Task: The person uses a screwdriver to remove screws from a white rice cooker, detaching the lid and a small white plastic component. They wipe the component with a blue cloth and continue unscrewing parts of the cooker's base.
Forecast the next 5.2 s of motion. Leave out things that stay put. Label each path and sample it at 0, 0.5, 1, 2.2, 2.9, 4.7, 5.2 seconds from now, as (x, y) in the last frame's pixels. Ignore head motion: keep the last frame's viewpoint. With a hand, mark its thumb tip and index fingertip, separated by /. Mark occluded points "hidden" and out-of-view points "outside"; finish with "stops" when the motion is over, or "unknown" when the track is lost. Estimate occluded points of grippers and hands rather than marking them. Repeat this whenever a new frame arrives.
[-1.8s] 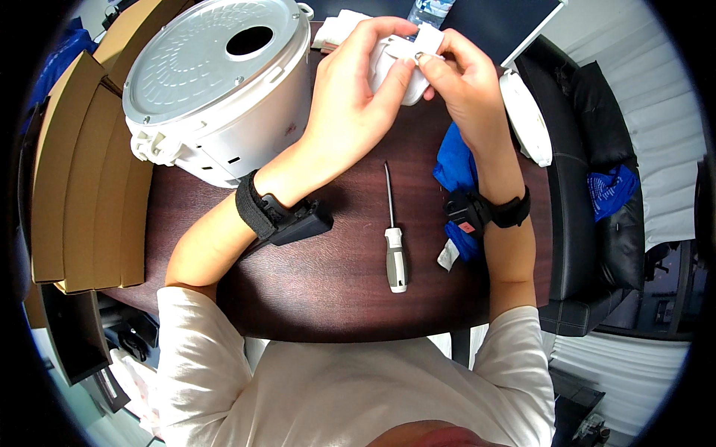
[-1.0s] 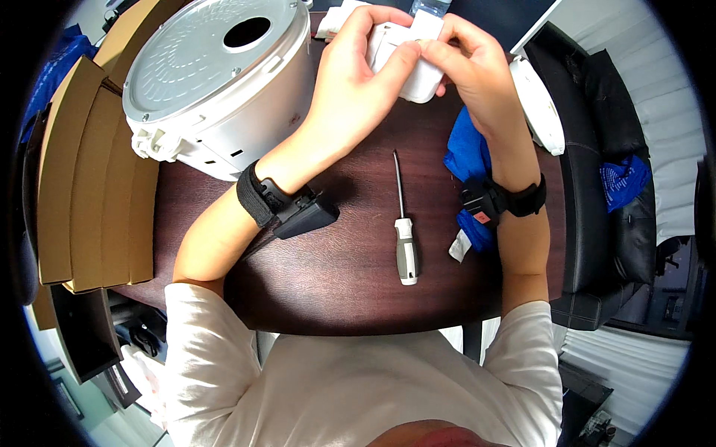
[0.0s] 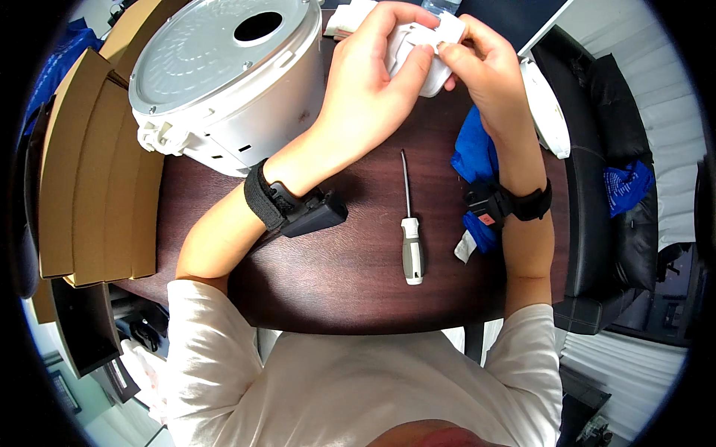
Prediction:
small white plastic component: (424, 51) (427, 52) (445, 61) (428, 65) (443, 47) (442, 80) (442, 80)
left hand: (430, 49)/(429, 22) (431, 52)/(431, 19) (385, 10)/(421, 2) (409, 32)/(414, 22) outside outside/(398, 438) (219, 128)/(187, 70)
right hand: (434, 46)/(440, 50) (436, 44)/(433, 46) (473, 34)/(430, 21) (463, 34)/(421, 27) (456, 39)/(452, 33) (437, 135)/(461, 151) (393, 266)/(439, 246)

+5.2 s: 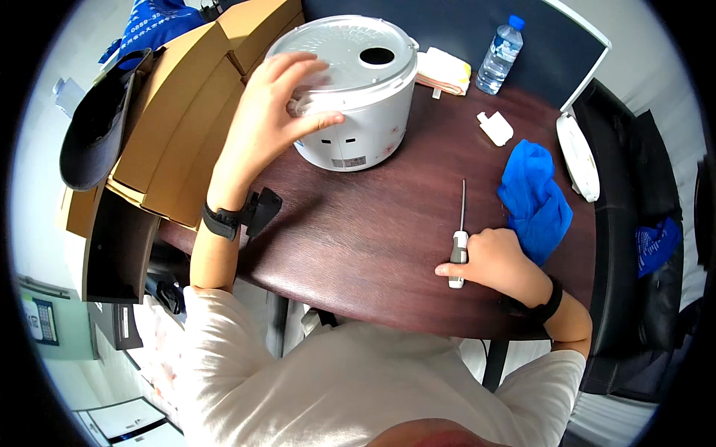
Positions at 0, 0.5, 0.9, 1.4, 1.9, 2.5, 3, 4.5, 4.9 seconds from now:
gray and white screwdriver: (460, 239) (518, 148) (451, 102) (462, 91) (530, 161) (510, 218) (514, 208) (517, 226) (534, 217)
white rice cooker: (348, 95) (348, 95) (341, 88) (359, 70) (379, 95) (400, 100) (403, 99) (407, 100) (410, 101)
left hand: (338, 118)/(323, 70) (272, 52)/(257, 52) (283, 54)/(295, 63) (307, 50)/(305, 17) (370, 108)/(390, 36) (382, 156)/(438, 94) (406, 157)/(450, 92) (397, 156)/(441, 92) unknown
right hand: (439, 272)/(480, 263) (523, 175)/(512, 175) (460, 68)/(442, 92) (464, 70)/(447, 89) (517, 168)/(516, 174) (502, 236)/(515, 216) (503, 228)/(524, 210) (509, 240)/(528, 220) (531, 234)/(545, 205)

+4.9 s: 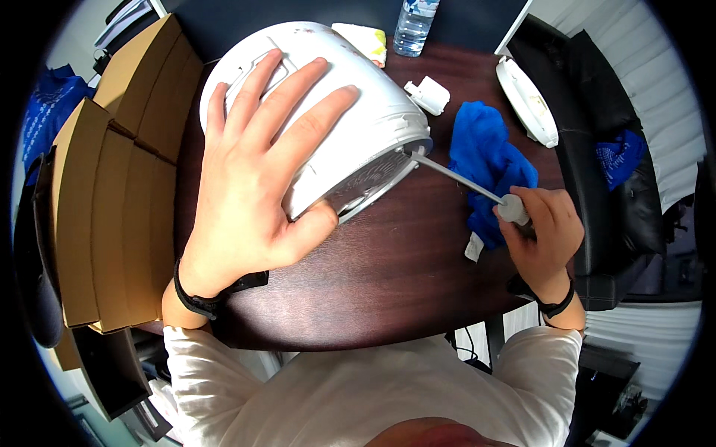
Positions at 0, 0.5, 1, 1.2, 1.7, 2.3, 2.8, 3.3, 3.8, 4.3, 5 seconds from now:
gray and white screwdriver: (499, 201) (500, 197) (497, 183) (484, 193) (466, 198) (456, 201) (499, 160) (461, 222) (449, 250) (451, 230) (435, 235)
white rice cooker: (312, 118) (319, 121) (320, 152) (319, 155) (319, 159) (320, 154) (322, 153) (312, 170) (319, 197) (314, 203) (314, 203)
small metal screw: hidden (402, 151) (410, 131) (411, 125) (401, 109) (393, 105) (395, 104) (382, 141) (368, 183) (372, 184) (379, 186)
right hand: (499, 219)/(510, 190) (504, 211)/(514, 183) (491, 200)/(507, 182) (473, 211)/(485, 203) (462, 215)/(458, 220) (446, 216)/(449, 227) (486, 179)/(508, 167) (463, 231)/(448, 249) (453, 253)/(452, 275) (446, 239)/(435, 249) (431, 243)/(411, 227)

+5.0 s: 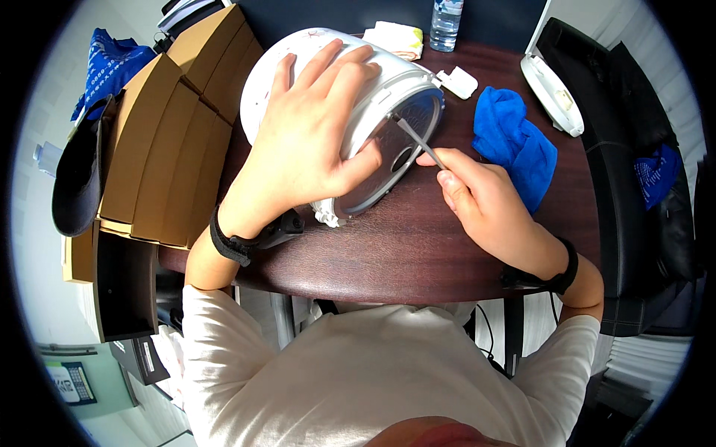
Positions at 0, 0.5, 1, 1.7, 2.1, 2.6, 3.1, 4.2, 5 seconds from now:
gray and white screwdriver: (445, 171) (443, 168) (484, 125) (453, 176) (451, 165) (469, 129) (453, 174) (449, 173) (473, 113)
left hand: (368, 138)/(369, 70) (363, 138)/(387, 60) (363, 135)/(386, 58) (363, 147)/(376, 63) (368, 144)/(377, 62) (369, 146)/(374, 62) (368, 145)/(374, 64) (369, 141)/(371, 62) (374, 126)/(381, 50)
right hand: (441, 176)/(424, 163) (441, 178)/(428, 153) (473, 139)/(458, 111) (439, 178)/(420, 165) (448, 174)/(438, 148) (464, 141)/(453, 118) (440, 172)/(428, 154) (435, 170)/(416, 164) (471, 128)/(459, 111)

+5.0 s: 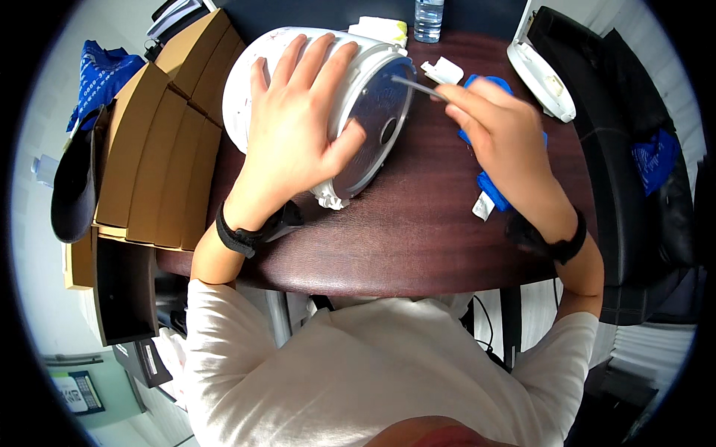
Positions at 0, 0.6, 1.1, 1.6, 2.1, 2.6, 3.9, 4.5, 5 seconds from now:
gray and white screwdriver: (451, 101) (433, 163) (426, 170) (456, 113) (431, 164) (432, 125) (439, 116) (434, 136) (437, 115)
right hand: (450, 116)/(436, 99) (417, 150)/(395, 151) (412, 157)/(392, 165) (446, 122)/(430, 98) (415, 152)/(397, 157) (429, 139)/(418, 117) (442, 126)/(424, 106) (423, 141)/(406, 127) (434, 124)/(423, 105)

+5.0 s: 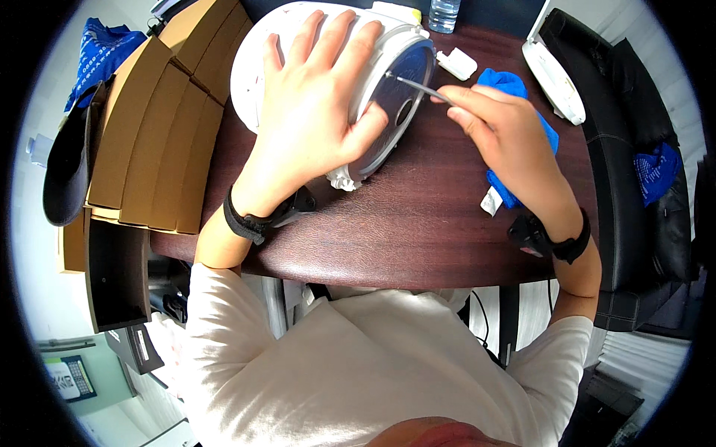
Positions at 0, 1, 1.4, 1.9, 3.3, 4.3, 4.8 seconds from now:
gray and white screwdriver: (456, 105) (451, 131) (450, 131) (484, 93) (428, 105) (499, 68) (505, 66)
right hand: (452, 113)/(442, 94) (438, 129)/(422, 135) (438, 130)/(426, 125) (477, 100)/(462, 78) (391, 93)/(401, 76) (470, 51)/(481, 62) (477, 46)/(488, 60)

